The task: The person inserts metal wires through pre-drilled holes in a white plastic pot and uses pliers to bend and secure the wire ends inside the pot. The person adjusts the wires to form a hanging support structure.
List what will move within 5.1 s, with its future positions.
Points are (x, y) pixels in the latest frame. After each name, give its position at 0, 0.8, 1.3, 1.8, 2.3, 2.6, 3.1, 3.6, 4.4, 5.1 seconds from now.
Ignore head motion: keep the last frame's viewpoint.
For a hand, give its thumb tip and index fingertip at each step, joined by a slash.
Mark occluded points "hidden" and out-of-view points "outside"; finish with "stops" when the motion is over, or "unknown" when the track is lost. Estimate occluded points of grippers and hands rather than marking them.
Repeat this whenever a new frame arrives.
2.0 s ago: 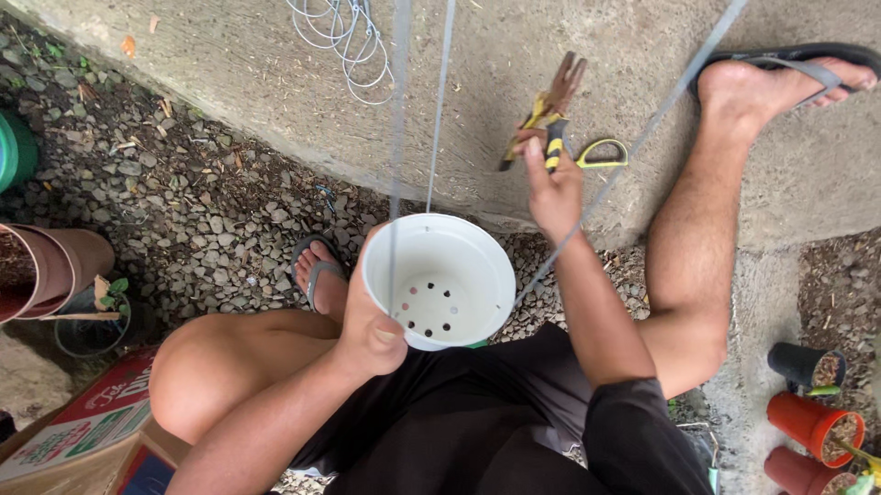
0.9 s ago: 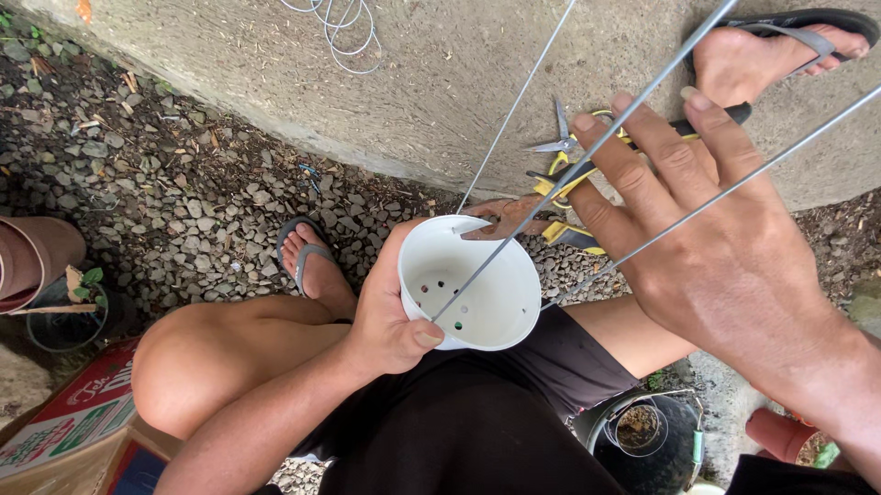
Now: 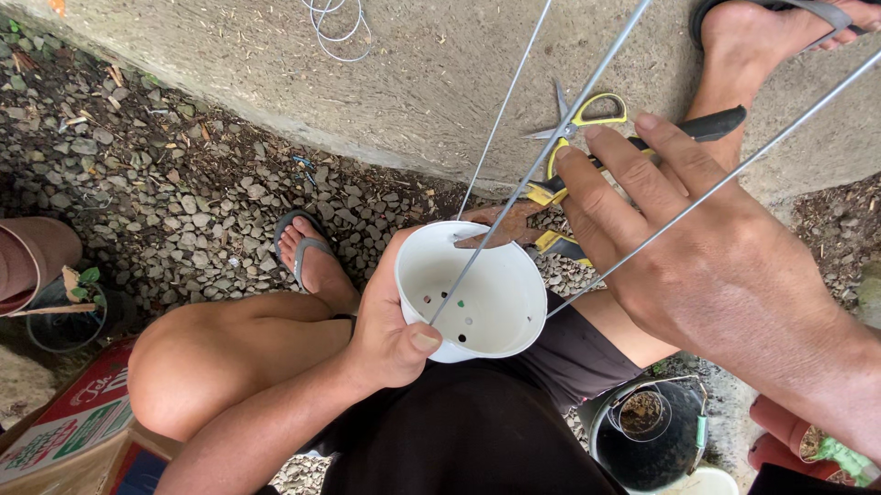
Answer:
white plastic pot with hanger wires: (469, 290) (474, 300) (474, 307) (473, 309) (471, 309) (470, 309) (470, 309) (469, 309) (478, 309) (477, 306)
rusty pliers with yellow and black handles: (538, 220) (541, 227) (545, 237) (542, 239) (540, 241) (541, 241) (541, 239) (539, 237) (549, 232) (546, 230)
left hand: (433, 335)/(446, 235) (438, 345)/(454, 244) (440, 349)/(461, 252) (439, 350)/(457, 256) (436, 351)/(451, 256) (435, 353)/(450, 258) (435, 354)/(449, 258) (434, 358)/(446, 260) (443, 356)/(456, 256) (443, 354)/(456, 254)
right hand: (622, 236)/(593, 184) (624, 247)/(582, 195) (600, 282)/(591, 195) (582, 301)/(596, 202) (595, 296)/(597, 206) (599, 298)/(601, 213) (613, 272)/(604, 217) (601, 287)/(604, 217) (624, 257)/(594, 216) (622, 244)/(608, 214)

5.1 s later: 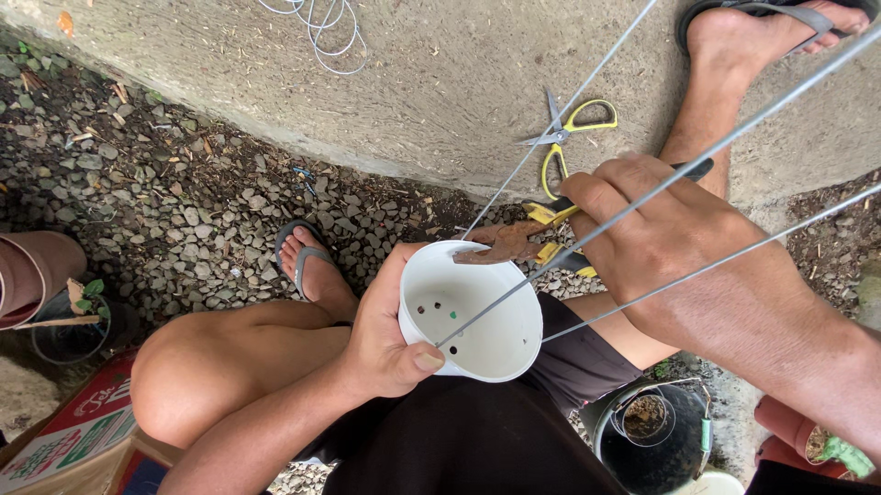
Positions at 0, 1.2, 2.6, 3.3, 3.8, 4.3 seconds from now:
left hand: (437, 358)/(450, 260) (431, 355)/(443, 263) (433, 350)/(438, 264) (436, 360)/(438, 272) stops
right hand: (613, 247)/(598, 219) (612, 246)/(586, 213) (597, 234)/(598, 205) (627, 237)/(607, 216) (641, 242)/(624, 217) (636, 241)/(610, 219)

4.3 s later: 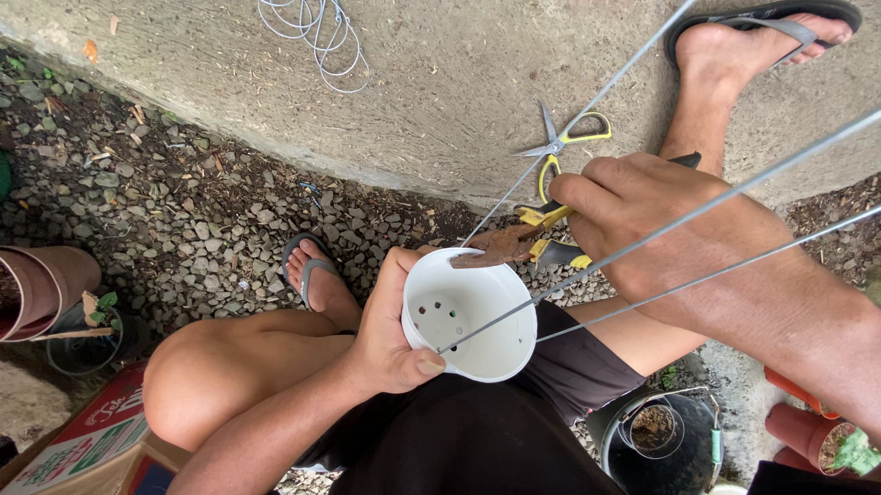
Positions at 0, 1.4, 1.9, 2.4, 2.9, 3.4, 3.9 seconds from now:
white plastic pot with hanger wires: (469, 315) (455, 249) (425, 201) (413, 220) (407, 229) (452, 263) (444, 259)
rusty pliers with yellow and black handles: (533, 237) (507, 154) (541, 192) (544, 259) (566, 275) (576, 169) (546, 178)
left hand: (439, 365)/(440, 282) (415, 301)/(422, 206) (390, 247)/(345, 150) (463, 298)/(363, 176) (455, 298)/(401, 185) (471, 345)/(439, 196) (486, 346)/(439, 205)
right hand: (630, 243)/(604, 223) (502, 220)/(477, 219) (482, 229)/(483, 159) (470, 276)/(489, 203) (505, 296)/(492, 251) (548, 229)/(530, 189) (521, 244)/(491, 200)

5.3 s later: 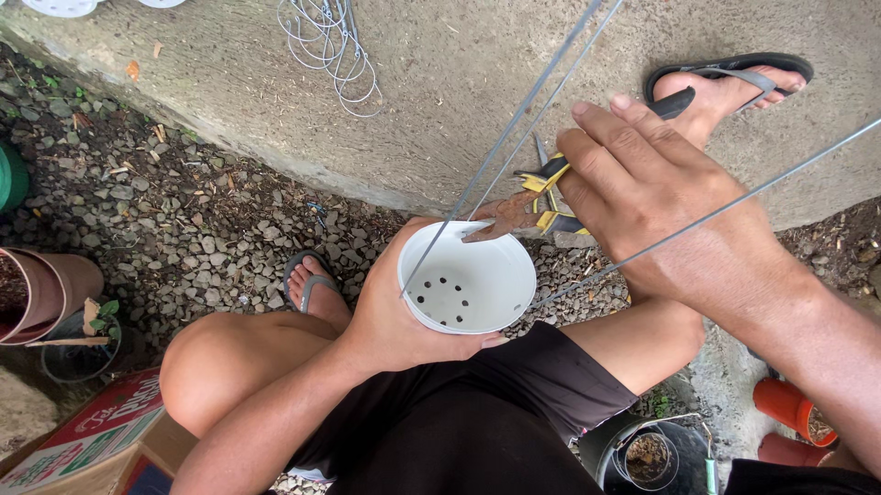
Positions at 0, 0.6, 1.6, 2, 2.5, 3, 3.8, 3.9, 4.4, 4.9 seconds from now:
white plastic pot with hanger wires: (467, 276) (464, 277) (464, 281) (465, 282) (472, 290) (481, 295) stops
left hand: (491, 339)/(471, 227) (488, 339)/(469, 234) (487, 345)/(452, 233) (491, 345)/(453, 234) (494, 351)/(463, 240) (499, 352)/(469, 250) stops
right hand: (602, 199)/(578, 166) (594, 210)/(569, 174) (603, 213)/(583, 182) (590, 216)/(583, 191) (608, 201)/(580, 182) (622, 204)/(601, 184) (626, 211)/(613, 184) (634, 208)/(616, 186) (621, 214)/(604, 189) (616, 211)/(599, 189)

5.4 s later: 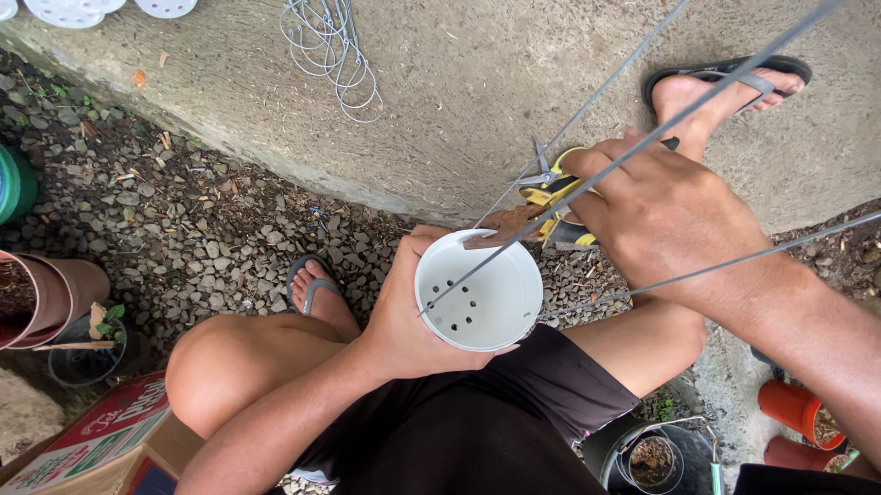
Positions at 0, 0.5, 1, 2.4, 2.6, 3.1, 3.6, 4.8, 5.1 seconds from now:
white plastic pot with hanger wires: (478, 290) (478, 291) (481, 294) (475, 282) (470, 268) (452, 267) (472, 277) (482, 302) (485, 306)
rusty pliers with yellow and black handles: (542, 217) (541, 217) (547, 219) (560, 211) (577, 188) (517, 150) (548, 219) (557, 234) (559, 238)
left hand: (505, 345)/(463, 244) (506, 346)/(461, 248) (506, 346)/(464, 251) (498, 344)/(461, 235) (489, 337)/(442, 224) (465, 334)/(438, 225) (488, 335)/(444, 222) (486, 356)/(474, 248) (489, 362)/(482, 252)
right hand: (595, 220)/(579, 194) (596, 221)/(580, 196) (603, 224)/(581, 198) (625, 230)/(590, 201) (551, 218)/(538, 204) (494, 210)/(481, 203) (600, 247)/(571, 220) (618, 237)/(592, 221) (625, 251)/(601, 231)

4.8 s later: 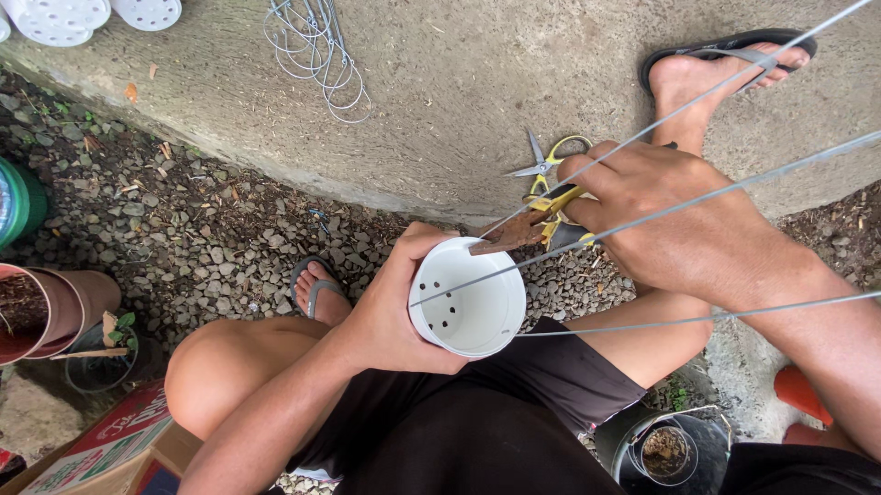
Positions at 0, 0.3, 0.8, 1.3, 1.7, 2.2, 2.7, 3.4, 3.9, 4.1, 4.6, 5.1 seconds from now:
white plastic pot with hanger wires: (467, 297) (470, 301) (471, 305) (461, 273) (447, 233) (426, 233) (415, 221) (432, 256) (452, 281) stops
rusty pliers with yellow and black handles: (542, 224) (546, 228) (549, 232) (563, 202) (527, 178) (523, 235) (520, 232) (548, 187) (528, 210) (526, 216) (521, 225) (520, 226)
left hand: (475, 352)/(455, 242) (478, 357)/(464, 246) (478, 361)/(470, 251) (474, 333)/(433, 222) (444, 295)/(413, 171) (471, 309)/(384, 169) (449, 274)/(400, 180) (458, 316)/(436, 226) (474, 350)/(454, 240) stops
right hand: (605, 224)/(577, 209) (613, 239)/(588, 219) (592, 220)/(591, 197) (579, 224)/(557, 198) (510, 223)/(476, 202) (484, 261)/(482, 221) (477, 257)/(479, 223) (539, 222)/(532, 200) (600, 210)/(563, 193) (601, 215)/(555, 186) (577, 224)/(563, 193) (564, 222)/(559, 190)

